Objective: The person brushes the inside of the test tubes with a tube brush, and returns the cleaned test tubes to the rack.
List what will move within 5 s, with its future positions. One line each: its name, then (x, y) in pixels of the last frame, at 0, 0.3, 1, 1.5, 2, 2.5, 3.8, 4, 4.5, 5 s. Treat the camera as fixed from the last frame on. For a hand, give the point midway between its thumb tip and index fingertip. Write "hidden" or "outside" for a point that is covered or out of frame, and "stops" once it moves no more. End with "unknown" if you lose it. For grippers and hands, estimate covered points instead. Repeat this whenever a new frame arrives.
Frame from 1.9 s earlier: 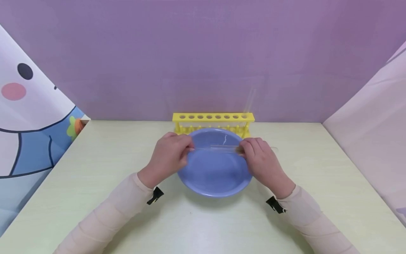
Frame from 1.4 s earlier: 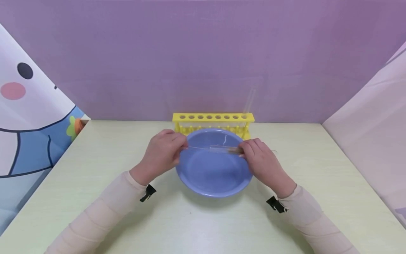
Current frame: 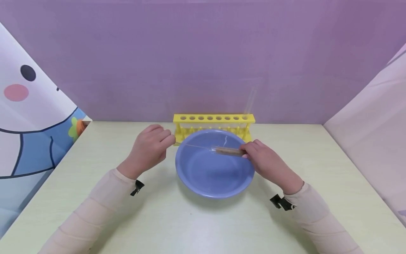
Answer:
wire tube brush with brown bristles: (208, 148) (206, 147) (198, 145) (193, 144) (187, 144) (182, 142) (174, 141) (176, 142) (178, 144) (178, 145)
clear glass test tube: (244, 153) (244, 153) (246, 153) (249, 153) (250, 153) (251, 153) (254, 154) (253, 154) (251, 155) (250, 155)
left hand: (161, 141) (159, 140) (150, 138) (147, 135) (142, 134) (137, 134) (123, 135) (125, 136) stops

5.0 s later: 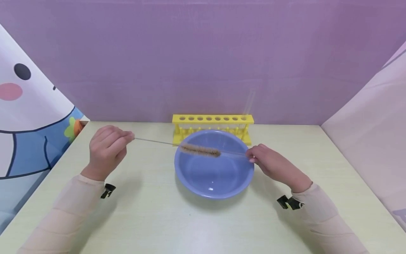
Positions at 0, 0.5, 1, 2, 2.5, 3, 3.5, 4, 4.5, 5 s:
wire tube brush with brown bristles: (176, 145) (179, 144) (182, 145) (187, 149) (190, 150) (196, 150) (202, 150) (207, 150) (213, 150) (219, 153)
left hand: (126, 135) (127, 134) (130, 136) (141, 144) (147, 148) (153, 149) (158, 148) (165, 150) (173, 152) (180, 154)
right hand: (248, 161) (247, 160) (245, 160) (240, 159) (238, 158) (238, 154) (238, 154) (240, 152) (239, 153) (237, 155)

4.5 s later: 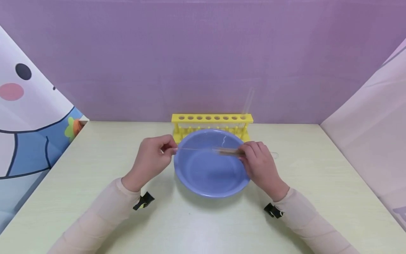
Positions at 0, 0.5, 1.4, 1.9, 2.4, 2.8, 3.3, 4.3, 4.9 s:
wire tube brush with brown bristles: (213, 150) (218, 152) (228, 157) (228, 157) (227, 155) (223, 153) (218, 152) (212, 152) (208, 151)
clear glass test tube: (242, 153) (240, 154) (235, 158) (234, 158) (234, 156) (236, 154) (238, 154) (245, 155) (247, 154)
left hand: (173, 151) (180, 153) (191, 156) (192, 156) (189, 155) (186, 154) (181, 153) (171, 150) (167, 150)
right hand: (238, 152) (236, 154) (230, 156) (230, 156) (230, 154) (232, 154) (234, 154) (241, 153) (245, 154)

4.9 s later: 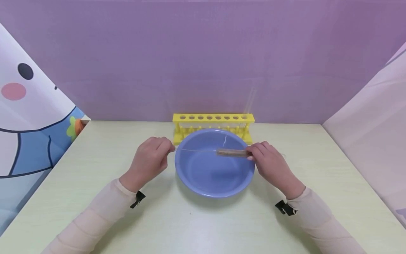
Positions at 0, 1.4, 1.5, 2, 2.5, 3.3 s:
wire tube brush with brown bristles: (209, 151) (196, 147) (194, 147) (184, 141) (180, 147) (187, 157)
clear glass test tube: (249, 154) (259, 156) (259, 156) (266, 156) (262, 152) (256, 128)
left hand: (168, 149) (148, 143) (147, 143) (136, 139) (136, 143) (155, 153)
right hand: (246, 154) (256, 154) (256, 154) (264, 154) (260, 151) (253, 122)

